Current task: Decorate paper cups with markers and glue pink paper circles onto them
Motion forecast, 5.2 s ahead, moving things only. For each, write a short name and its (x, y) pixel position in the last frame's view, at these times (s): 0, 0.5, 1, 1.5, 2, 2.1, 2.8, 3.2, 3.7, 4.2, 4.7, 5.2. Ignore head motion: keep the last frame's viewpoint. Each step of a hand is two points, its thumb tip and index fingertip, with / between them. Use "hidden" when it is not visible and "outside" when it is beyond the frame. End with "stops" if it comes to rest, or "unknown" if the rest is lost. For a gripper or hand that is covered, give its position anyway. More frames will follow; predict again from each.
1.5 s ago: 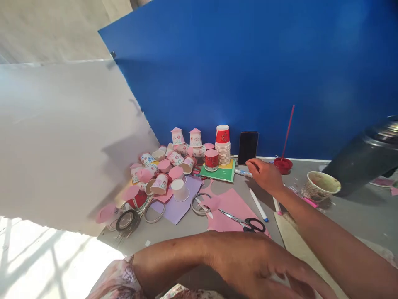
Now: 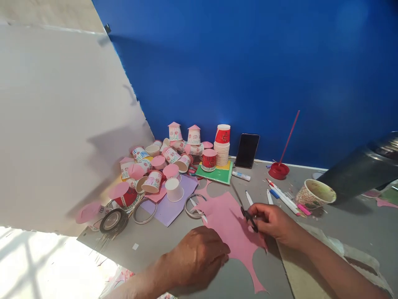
black-handled scissors: (245, 212) (253, 197) (251, 196) (230, 192) (232, 194) (237, 185) (250, 189) stops
white marker with blue end: (250, 199) (250, 199) (250, 199) (250, 199) (250, 199) (250, 199) (250, 199) (250, 199) (241, 191) (226, 196) (225, 198) (233, 191)
white paper cup: (174, 189) (174, 189) (174, 189) (174, 189) (174, 189) (174, 189) (174, 189) (174, 189) (174, 189) (174, 189) (175, 189) (196, 195)
left hand: (224, 256)/(226, 262) (239, 253)/(243, 228) (238, 249)/(240, 230) (239, 248)/(240, 231) (236, 245)/(239, 231) (235, 244)/(240, 229) (231, 238)/(234, 233) (234, 241)/(233, 234) (235, 244)/(232, 236) (227, 240)/(227, 237) (178, 189)/(165, 173) (188, 183)/(201, 176)
right hand: (245, 221)/(249, 223) (254, 210)/(247, 211) (261, 203)/(242, 214) (233, 196)/(228, 210) (230, 206)/(232, 200) (240, 198)/(242, 192) (258, 198)/(258, 198) (260, 197)/(260, 205) (249, 206)/(256, 213) (233, 208)/(227, 206) (229, 221)/(222, 218) (234, 214)/(228, 204)

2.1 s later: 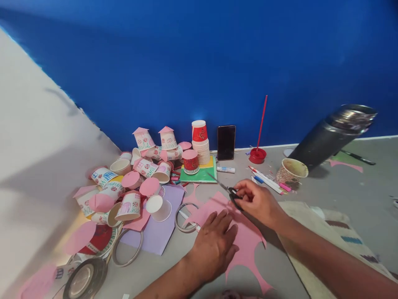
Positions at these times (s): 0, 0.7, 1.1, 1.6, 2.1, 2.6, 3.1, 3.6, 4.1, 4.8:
black-handled scissors: (229, 190) (240, 187) (242, 187) stops
white marker with blue end: (242, 198) (242, 198) (242, 198) (234, 194) (225, 211) (222, 211) (227, 201) (235, 192) (236, 194) (246, 187)
white paper cup: (158, 208) (158, 208) (158, 208) (158, 208) (158, 208) (160, 209) (187, 211) (195, 216) (214, 217) (216, 207)
left hand: (239, 248)/(239, 230) (234, 244)/(235, 236) (237, 247)/(235, 239) (238, 249)/(233, 241) (232, 254)/(230, 249) (164, 210)/(144, 195) (174, 203)/(187, 188) (192, 201)/(201, 193) (205, 225)/(212, 195) (222, 226)/(209, 191)
right hand: (233, 199)/(233, 192) (248, 191)/(247, 190) (249, 189)/(251, 197) (242, 202)/(250, 207) (229, 213)/(222, 211) (228, 228)/(220, 225) (231, 218)/(222, 209) (233, 204)/(228, 198) (237, 199)/(228, 194) (249, 181)/(248, 186)

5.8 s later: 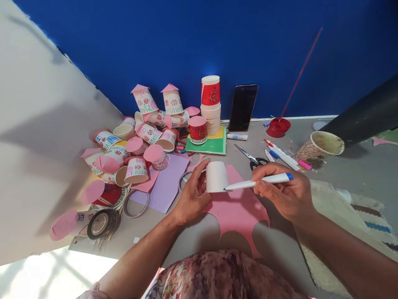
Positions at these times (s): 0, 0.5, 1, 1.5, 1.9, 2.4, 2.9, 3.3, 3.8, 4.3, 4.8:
white marker with blue end: (258, 182) (256, 183) (258, 181) (258, 178) (258, 177) (261, 175) (260, 176) (261, 176) (262, 175) stops
left hand: (216, 196)/(211, 161) (214, 198)/(212, 162) (218, 197)/(212, 163) (215, 199)/(214, 164) (218, 200)/(214, 164) (219, 202)/(216, 166) (223, 201)/(216, 168) (224, 199)/(215, 167) (225, 198)/(215, 166) stops
right hand: (253, 181)/(251, 182) (251, 181)/(250, 184) (253, 179)/(252, 182) (255, 175)/(254, 179) (254, 174)/(252, 177) (258, 172)/(255, 175) (258, 173)/(254, 175) (259, 173)/(255, 175) (260, 172)/(256, 173) (262, 170)/(258, 172) (263, 169)/(259, 172)

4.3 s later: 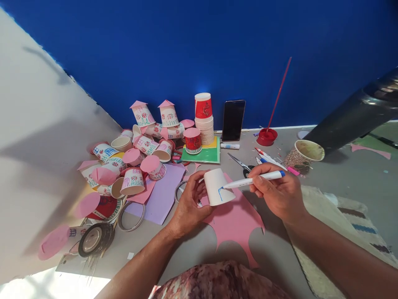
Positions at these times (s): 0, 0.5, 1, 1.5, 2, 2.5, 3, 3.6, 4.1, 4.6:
white marker with blue end: (253, 180) (254, 179) (256, 177) (259, 176) (259, 176) (259, 176) (261, 177) (263, 177) (260, 177) (258, 177)
right hand: (252, 176)/(249, 179) (253, 175)/(250, 179) (256, 173)/(252, 176) (259, 170)/(255, 175) (259, 170)/(255, 175) (260, 170)/(255, 176) (262, 170)/(258, 177) (264, 170)/(260, 178) (261, 171)/(256, 176) (258, 172)/(253, 176)

